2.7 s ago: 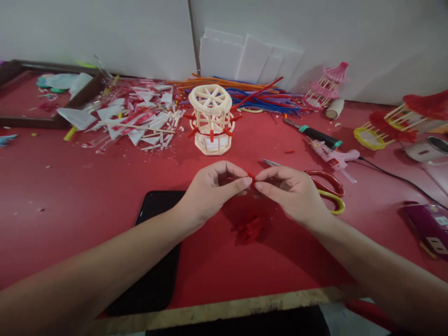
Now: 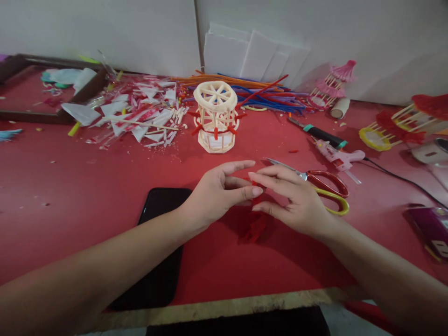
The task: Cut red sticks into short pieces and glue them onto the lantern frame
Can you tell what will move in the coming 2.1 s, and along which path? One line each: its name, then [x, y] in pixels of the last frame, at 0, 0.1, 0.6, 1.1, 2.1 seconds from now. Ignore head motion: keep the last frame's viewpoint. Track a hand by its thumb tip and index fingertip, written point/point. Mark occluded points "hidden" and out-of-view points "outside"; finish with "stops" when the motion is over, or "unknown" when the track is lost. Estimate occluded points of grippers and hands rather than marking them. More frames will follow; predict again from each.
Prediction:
short red stick pieces: [255, 186] [255, 186] [256, 186] [251, 180] [249, 172]
left hand: [266, 191]/[257, 165] [266, 191]/[258, 165] [265, 189]/[254, 163] [258, 178]/[247, 156] [259, 178]/[252, 160]
right hand: [254, 209]/[247, 178] [253, 209]/[250, 172] [254, 205]/[254, 180] [256, 198]/[263, 193] [253, 200]/[256, 197]

